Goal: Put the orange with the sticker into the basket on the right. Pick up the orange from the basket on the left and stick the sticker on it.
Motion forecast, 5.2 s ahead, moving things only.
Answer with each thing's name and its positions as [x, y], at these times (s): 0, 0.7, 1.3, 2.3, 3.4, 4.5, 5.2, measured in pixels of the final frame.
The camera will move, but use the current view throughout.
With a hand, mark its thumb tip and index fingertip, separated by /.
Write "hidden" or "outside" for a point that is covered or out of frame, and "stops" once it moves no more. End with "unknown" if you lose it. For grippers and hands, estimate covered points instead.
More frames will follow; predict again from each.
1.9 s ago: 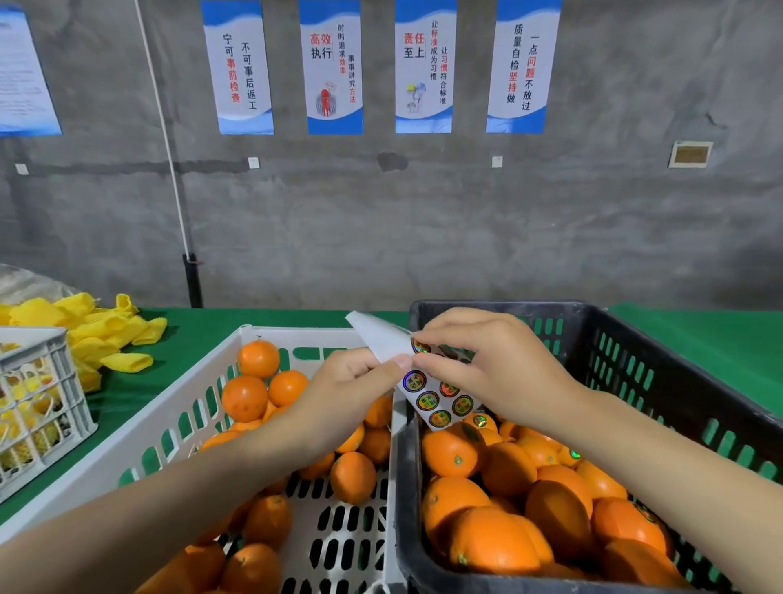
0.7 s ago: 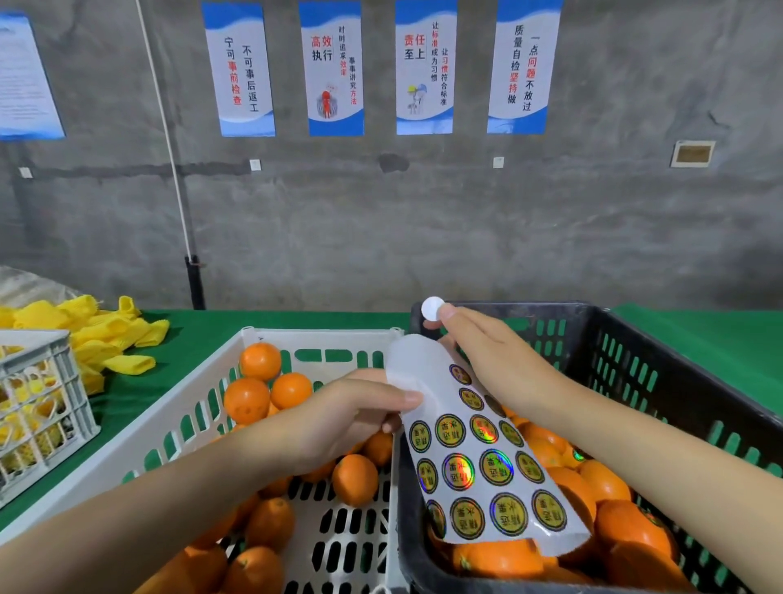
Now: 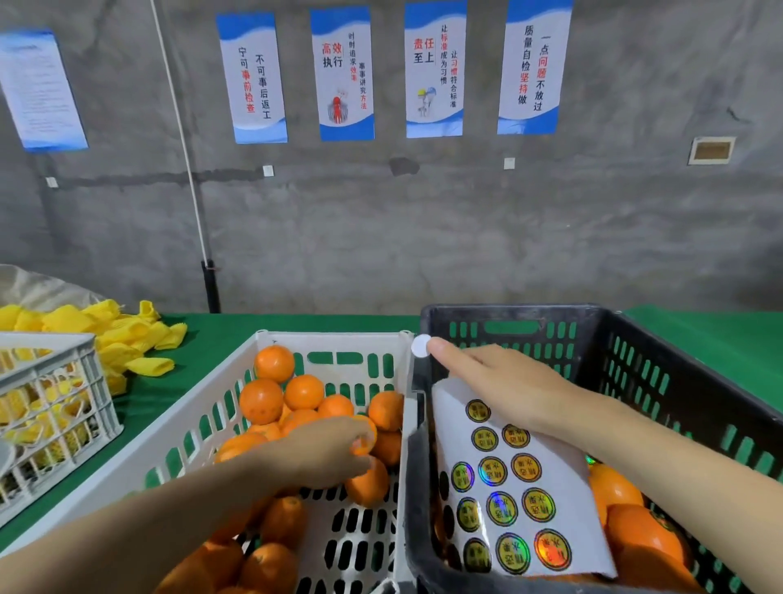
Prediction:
sticker sheet: [511, 484] [498, 486] [495, 467] [497, 479] [492, 470] [460, 413] [463, 429]
orange: [367, 483] [366, 490] [403, 353] [396, 340] hidden hidden hidden
round sticker: [422, 347] [417, 352] [438, 347] [421, 327] hidden hidden hidden
round sticker: hidden hidden hidden hidden [486, 395] [434, 348] [442, 358]
left hand: [367, 465]/[358, 463] [357, 478]/[366, 466] [409, 390]/[418, 321] [412, 364]/[401, 305] [422, 322]/[457, 368] [414, 328]/[452, 357] [422, 361]/[436, 360]
right hand: [435, 333]/[452, 379] [433, 344]/[441, 369] [437, 335]/[450, 327] [427, 367]/[407, 317] [442, 324]/[466, 364] [426, 355]/[423, 340] [429, 367]/[432, 360]

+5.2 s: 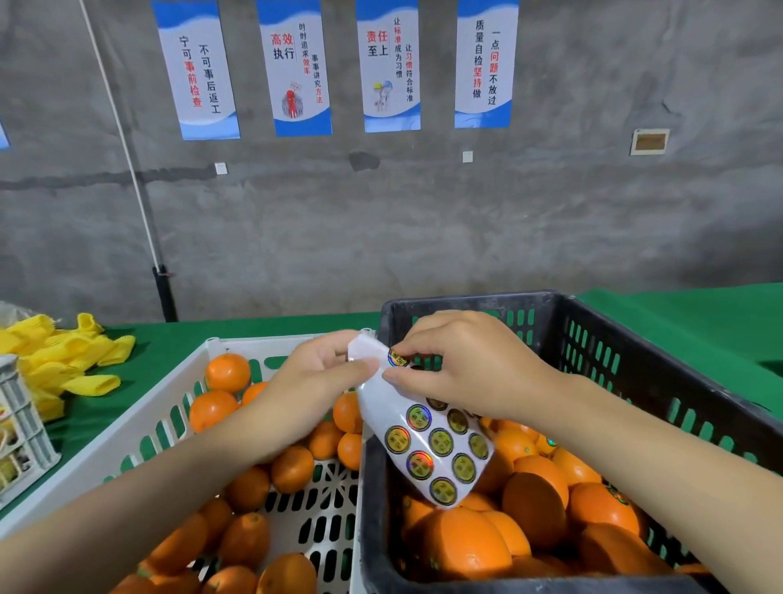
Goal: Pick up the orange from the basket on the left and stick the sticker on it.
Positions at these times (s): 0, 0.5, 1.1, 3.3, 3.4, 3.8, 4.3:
sticker sheet: [422, 429] [414, 430] [427, 431] [461, 487] [462, 484] [452, 463] [449, 473]
orange: [288, 576] [288, 576] [288, 576] hidden [315, 434] [349, 349] [355, 356]
round sticker: [398, 356] [392, 361] hidden [382, 380] [385, 372] [397, 335] [381, 346]
left hand: [378, 361]/[393, 358] [381, 353]/[376, 362] [378, 358]/[381, 365] unknown
right hand: [384, 367]/[389, 360] [389, 361]/[397, 380] [384, 365]/[407, 386] [386, 366]/[368, 334] [389, 359]/[377, 339] [402, 321]/[446, 358] [381, 342]/[408, 366]

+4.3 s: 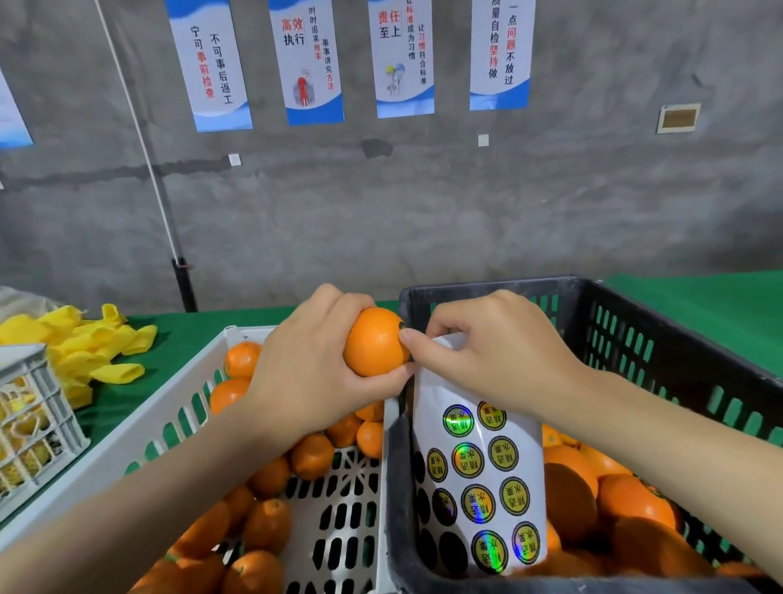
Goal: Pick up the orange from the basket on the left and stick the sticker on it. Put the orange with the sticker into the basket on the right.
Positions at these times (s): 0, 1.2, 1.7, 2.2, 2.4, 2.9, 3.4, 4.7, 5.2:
sticker sheet: [477, 463] [470, 440] [472, 443] [473, 437] [461, 424] [405, 345] [417, 378] [520, 464] [517, 481]
orange: [267, 525] [267, 525] [267, 525] [267, 525] [267, 525] [267, 525] [267, 525] [267, 525] [297, 478]
round sticker: hidden [481, 412] [472, 400] [471, 394] [468, 379] [411, 315] hidden hidden [391, 387]
left hand: [413, 366]/[380, 311] [439, 383]/[446, 341] [410, 415]/[417, 405] [417, 326]/[446, 330] [443, 376]/[465, 363] [401, 323]/[405, 303] [401, 341]/[400, 330] [339, 388]/[334, 389] unknown
right hand: [404, 327]/[431, 352] [452, 269]/[485, 329] [442, 271]/[481, 326] [440, 279]/[485, 326] [443, 273]/[468, 320] [406, 338]/[409, 308] [419, 329]/[413, 347] [407, 353]/[405, 376] [391, 369]/[396, 403]

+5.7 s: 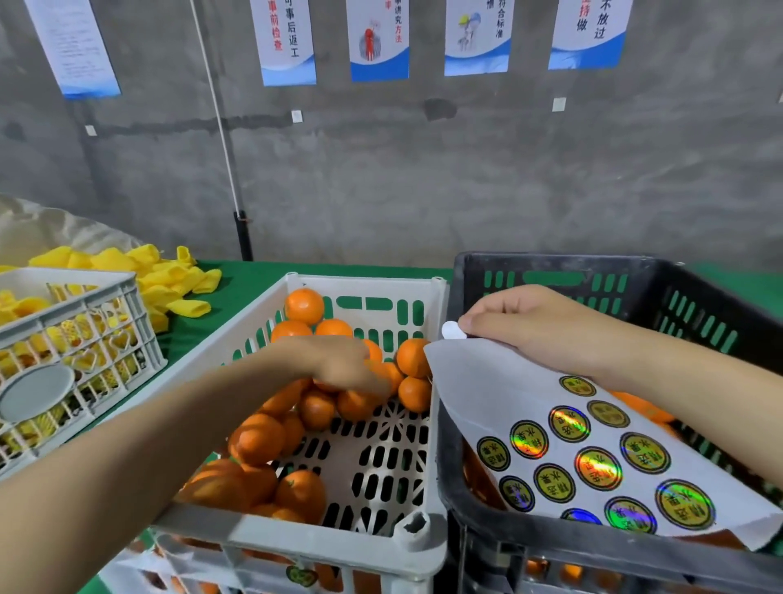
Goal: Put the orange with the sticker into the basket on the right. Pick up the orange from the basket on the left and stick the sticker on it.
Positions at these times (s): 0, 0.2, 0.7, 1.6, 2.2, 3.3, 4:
sticker sheet: [575, 441] [572, 441] [550, 425] [536, 413] [542, 425] [534, 413] [528, 363]
orange: [371, 382] [395, 306] [428, 279] [450, 294] [447, 280] hidden hidden
round sticker: [454, 331] [462, 326] [479, 293] [481, 284] [458, 268] hidden hidden
left hand: [388, 394]/[367, 404] [414, 292]/[383, 317] [450, 285]/[424, 278] [462, 290]/[448, 291] [447, 259]/[454, 299] [512, 392]/[515, 361] [482, 313]/[495, 337]
right hand: [458, 314]/[456, 343] [466, 307]/[466, 336] [493, 284]/[488, 306] [486, 270]/[486, 286] [473, 284]/[447, 284] [496, 243]/[548, 303] [535, 226]/[539, 264]

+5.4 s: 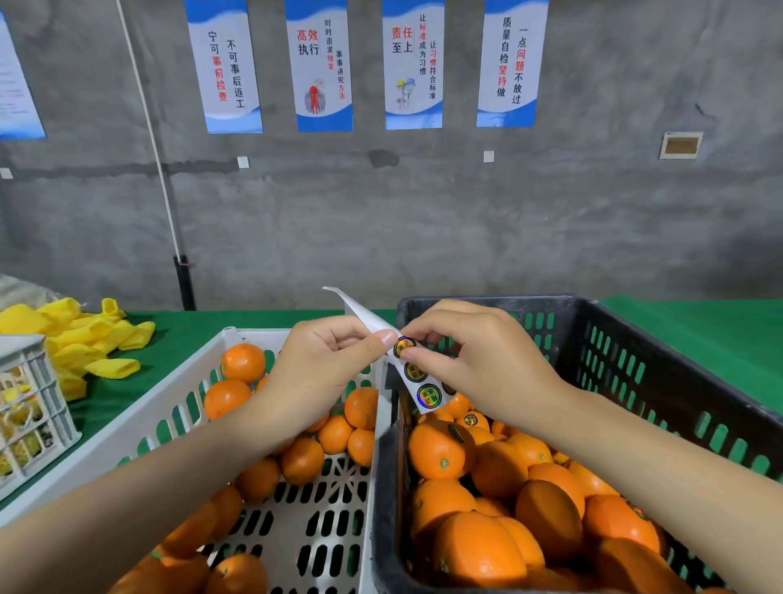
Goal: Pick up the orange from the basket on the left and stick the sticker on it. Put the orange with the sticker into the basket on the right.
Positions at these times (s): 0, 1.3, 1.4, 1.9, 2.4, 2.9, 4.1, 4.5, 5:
sticker sheet: [398, 353] [377, 338] [377, 335] [364, 327] [345, 317] [342, 319] [471, 472] stops
round sticker: [404, 348] [402, 346] [403, 347] [412, 349] [402, 347] [406, 356] [408, 324] [410, 335] [406, 346]
left hand: [392, 332]/[396, 347] [385, 329]/[391, 325] [386, 332]/[389, 327] [396, 340]/[401, 352] [391, 340]/[397, 341] [391, 353]/[391, 339] [404, 423]/[426, 430] [304, 386]/[287, 392] [259, 434]/[287, 409]
right hand: [404, 347]/[395, 334] [395, 350]/[386, 328] [391, 355]/[387, 329] [397, 351]/[398, 346] [402, 346]/[378, 344] [411, 350]/[420, 376] [421, 323]/[416, 347] [421, 328]/[404, 345] [419, 339]/[403, 355]

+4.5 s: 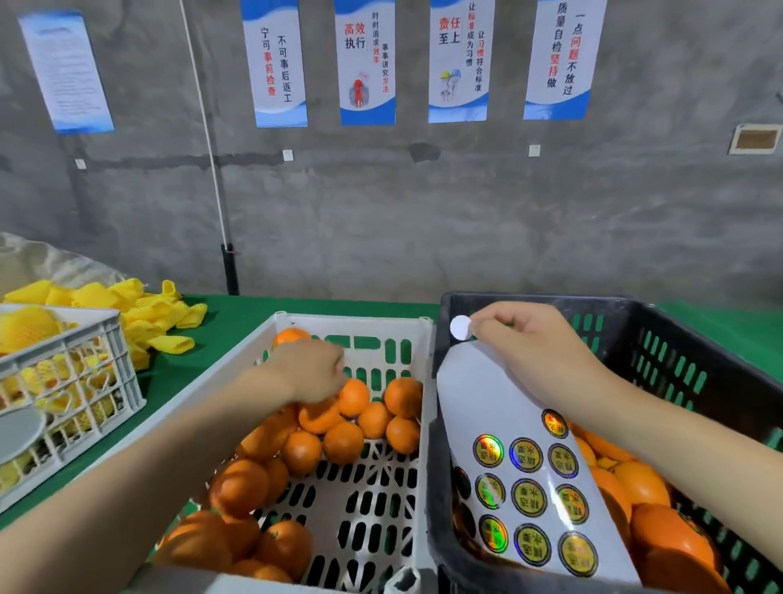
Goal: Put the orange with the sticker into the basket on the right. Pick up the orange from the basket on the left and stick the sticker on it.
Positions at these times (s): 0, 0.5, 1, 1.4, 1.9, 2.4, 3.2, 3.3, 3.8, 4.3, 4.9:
sticker sheet: [520, 472] [521, 470] [519, 468] [526, 450] [546, 472] [545, 469] [519, 422] [522, 424] [447, 341] [448, 346] [453, 351]
orange: [321, 414] [321, 415] [372, 347] [437, 334] [435, 345] [451, 356] hidden hidden hidden hidden hidden
round sticker: [461, 327] [457, 337] [458, 341] [481, 312] [452, 328] [459, 330] hidden hidden hidden hidden hidden
round sticker: hidden hidden hidden hidden hidden hidden hidden hidden [464, 336] [462, 332] [482, 303]
left hand: [350, 371]/[334, 376] [305, 414]/[331, 392] [396, 365]/[371, 328] [470, 353]/[442, 312] [468, 366]/[446, 321] [475, 366]/[459, 343] [489, 366]/[497, 406] [487, 375]/[499, 404] [438, 316]/[457, 337] [443, 320]/[461, 341] [436, 329]/[457, 336]
right hand: [472, 321]/[456, 336] [470, 332]/[455, 346] [476, 338]/[472, 356] [490, 305]/[483, 313] [459, 335]/[442, 335] [469, 318]/[456, 339] [505, 275]/[510, 309] [509, 278]/[509, 309] [466, 335]/[456, 319] [459, 337]/[449, 332] [496, 297]/[488, 319]

